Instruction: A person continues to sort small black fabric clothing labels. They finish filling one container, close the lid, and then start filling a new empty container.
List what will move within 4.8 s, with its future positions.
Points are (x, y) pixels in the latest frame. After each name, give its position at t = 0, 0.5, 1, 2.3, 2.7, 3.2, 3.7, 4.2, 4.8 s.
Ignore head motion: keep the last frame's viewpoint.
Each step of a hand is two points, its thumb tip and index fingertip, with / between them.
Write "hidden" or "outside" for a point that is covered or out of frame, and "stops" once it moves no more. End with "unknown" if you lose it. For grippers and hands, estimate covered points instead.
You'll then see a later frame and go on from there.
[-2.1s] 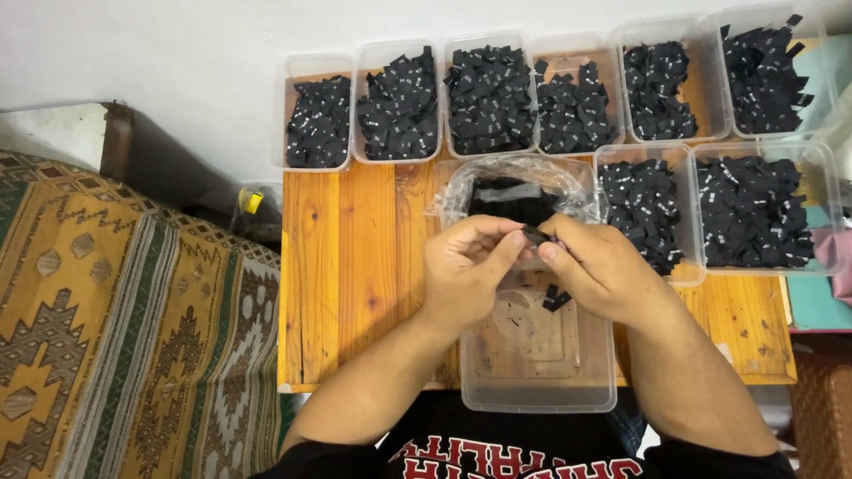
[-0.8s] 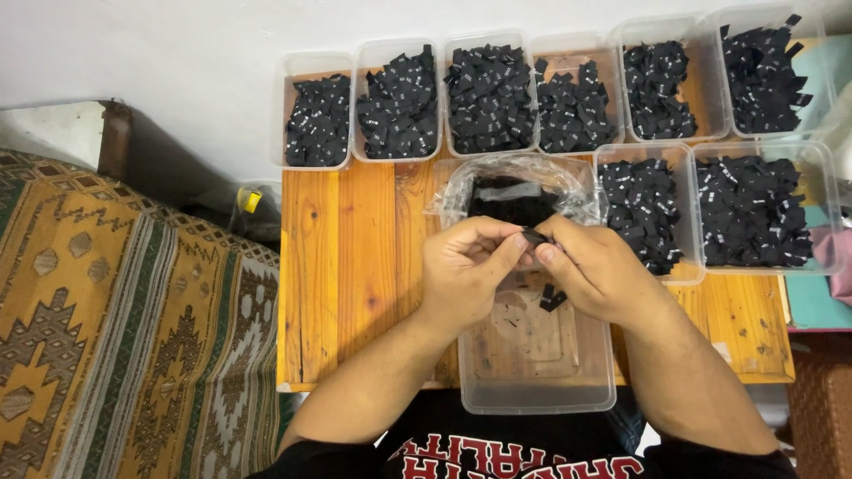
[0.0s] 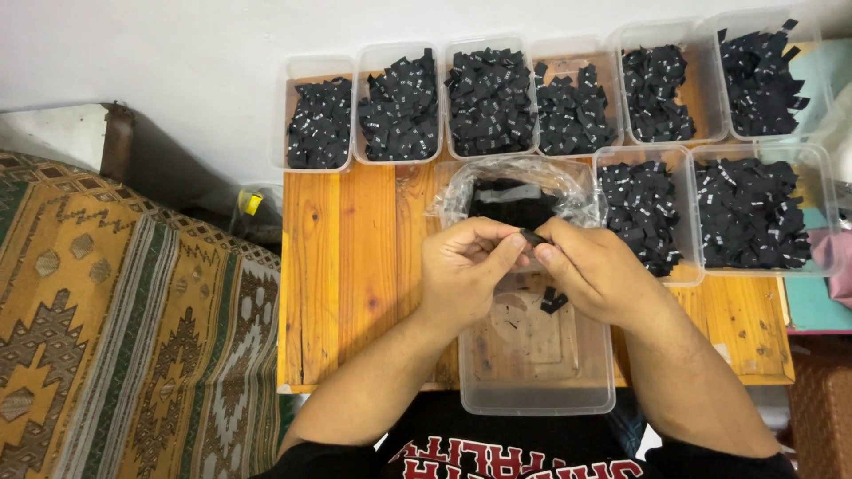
pink-handled thread snips: (542, 241) (550, 234) (558, 231) (585, 261) (614, 235) (620, 235) (617, 229) (604, 230) (617, 224)
small black fabric label: (522, 234) (517, 226) (500, 214) (534, 237) (502, 184) (466, 125) hidden hidden hidden
small black fabric label: (554, 303) (554, 303) (554, 303) (554, 303) (554, 303) (554, 303) (554, 303) (560, 299) (545, 250)
left hand: (521, 236)/(521, 227) (512, 223)/(519, 213) (481, 218)/(504, 199) (521, 234)/(524, 201) (505, 173)/(501, 147) (480, 126)/(482, 110) (578, 300)/(566, 297) (537, 311)/(533, 322) (561, 271)/(567, 263)
right hand: (540, 247)/(533, 257) (552, 239)/(539, 242) (552, 236)/(553, 217) (555, 251)/(548, 239) (577, 216)/(581, 198) (583, 214)/(580, 201) (592, 208)/(586, 193) (582, 210)/(575, 195) (583, 208)/(575, 193)

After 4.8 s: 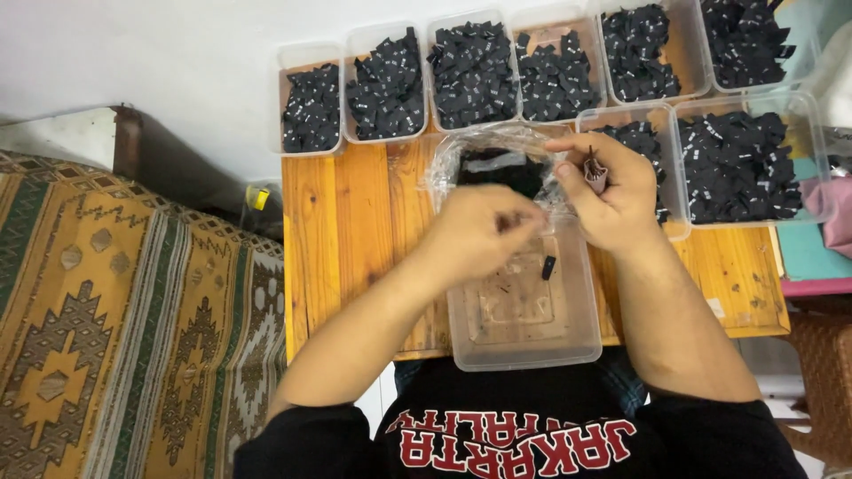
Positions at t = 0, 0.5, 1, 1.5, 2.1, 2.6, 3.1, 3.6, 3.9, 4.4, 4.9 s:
pink-handled thread snips: (594, 172) (572, 164) (568, 158) (579, 156) (582, 164) (572, 172) (581, 170) (585, 166) (598, 156) stops
small black fabric label: (534, 211) (516, 164) (526, 177) (516, 166) (524, 169) (531, 171) (530, 178) (527, 181) (518, 169) hidden hidden
left hand: (541, 222)/(548, 214) (505, 162)/(509, 154) (534, 188)/(524, 147) (526, 178)/(514, 150) (506, 164)/(493, 195) (529, 173)/(524, 162) (527, 177)/(526, 169) (522, 176)/(521, 171) (512, 167)/(516, 158) (496, 155)/(509, 182) (523, 171)/(523, 168)
right hand: (561, 160)/(551, 145) (534, 167)/(534, 148) (535, 161)/(535, 158) (540, 156)/(542, 156) (549, 162)/(548, 161) (541, 168)/(539, 166) (537, 171)/(541, 169) (542, 171)/(546, 167) (551, 156)/(554, 154) (556, 153)/(558, 152) (551, 158)/(555, 155)

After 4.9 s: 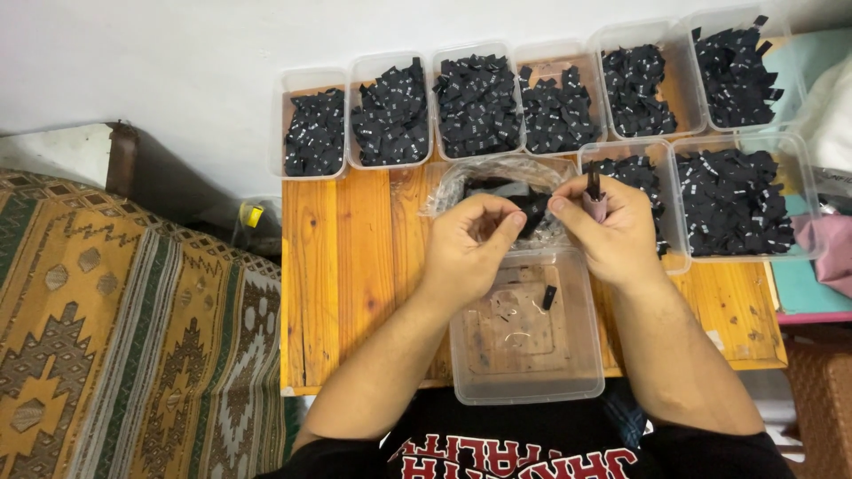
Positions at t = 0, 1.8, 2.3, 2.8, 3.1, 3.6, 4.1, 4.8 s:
pink-handled thread snips: (595, 197) hidden hidden (678, 245) (645, 241) (582, 219) (566, 208) (563, 194)
small black fabric label: (549, 297) (549, 297) (549, 297) (540, 306) (534, 276) (521, 213) (522, 204) (519, 196)
left hand: (523, 212)/(523, 210) (564, 326)/(566, 312) (537, 323)/(543, 312) (509, 292)/(516, 304) (537, 300)/(534, 306) (528, 224)/(517, 209) (521, 211)/(513, 197) (513, 198)/(511, 186)
right hand: (550, 198)/(554, 196) outside unknown

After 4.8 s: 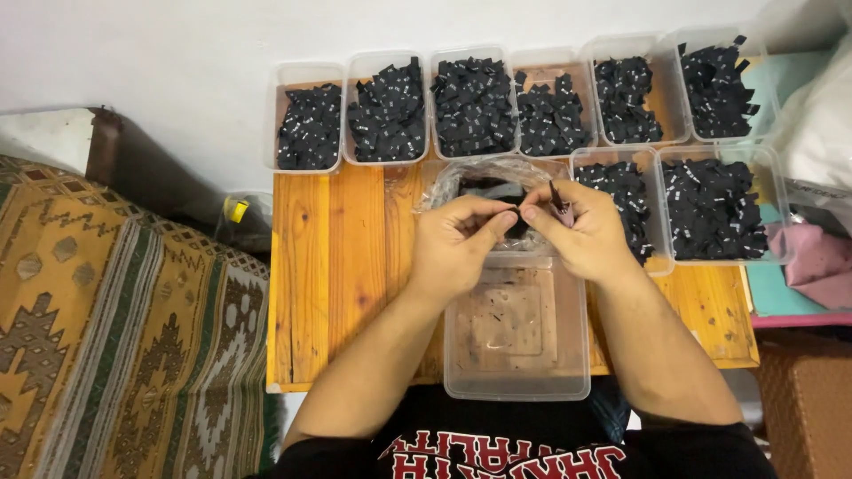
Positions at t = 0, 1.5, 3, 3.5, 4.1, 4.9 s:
pink-handled thread snips: (562, 209) (532, 229) stops
right hand: (526, 210)/(528, 203) (532, 233)/(517, 232) (535, 231)/(525, 244) (530, 234)/(521, 244) (531, 234)/(526, 250) (532, 234)/(530, 251)

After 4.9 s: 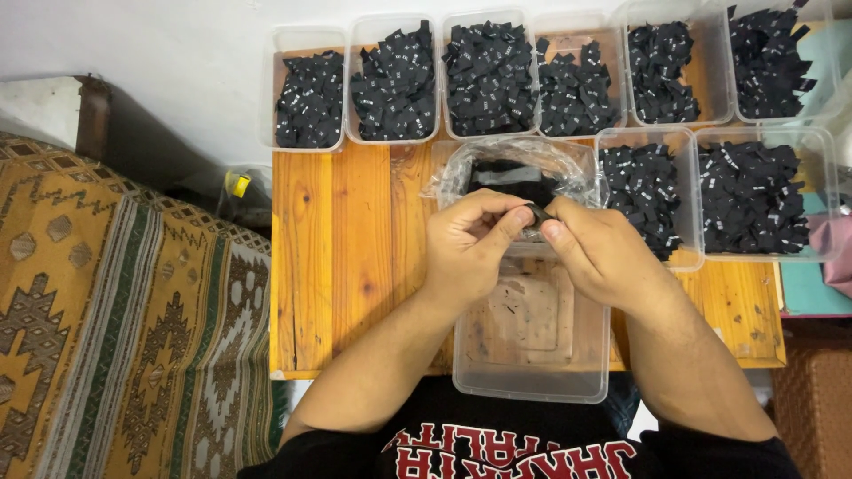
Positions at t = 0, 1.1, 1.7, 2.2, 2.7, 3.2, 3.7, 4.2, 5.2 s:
pink-handled thread snips: (546, 217) (549, 219) (548, 218) (552, 220) (551, 220) (551, 222) (553, 221) (574, 226) (584, 237)
small black fabric label: (530, 206) (529, 206) (530, 206) (533, 210) (532, 211) (531, 211) (533, 210) (540, 216) (543, 235)
left hand: (529, 208)/(528, 201) (525, 207)/(526, 203) (526, 207)/(527, 202) (531, 211)/(530, 204) (532, 212)/(531, 208) (532, 212)/(532, 212) (531, 213)/(533, 209) (534, 217)/(538, 206) (539, 229)/(539, 192)
right hand: (551, 221)/(548, 239) (555, 223)/(545, 238) (556, 221)/(549, 242) (554, 223)/(547, 240) (554, 224)/(548, 243) (553, 224)/(548, 244) (557, 223)/(548, 245) (557, 226)/(555, 209) (547, 235)/(550, 229)

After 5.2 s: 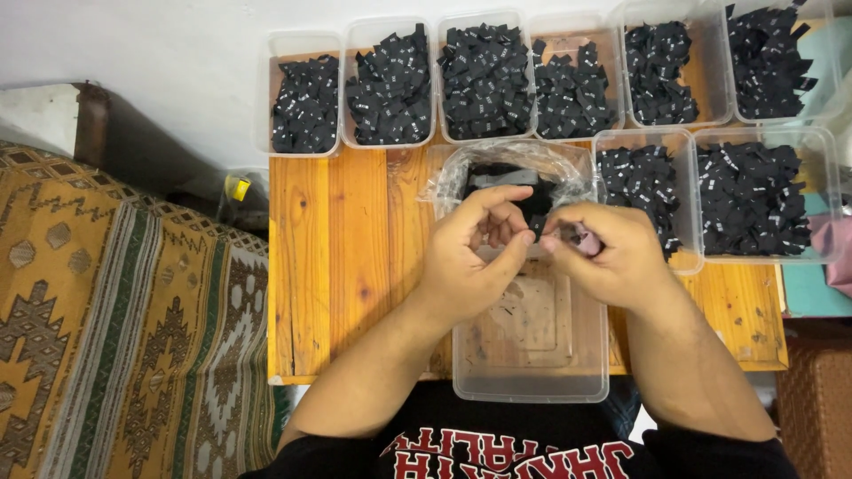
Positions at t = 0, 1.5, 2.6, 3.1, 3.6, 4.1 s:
pink-handled thread snips: (579, 238) (556, 231) stops
small black fabric label: (538, 237) (518, 217) (520, 217) (521, 221) stops
left hand: (534, 231)/(533, 194) (517, 221)/(515, 213) (519, 221)/(515, 213) (519, 225)/(516, 217) stops

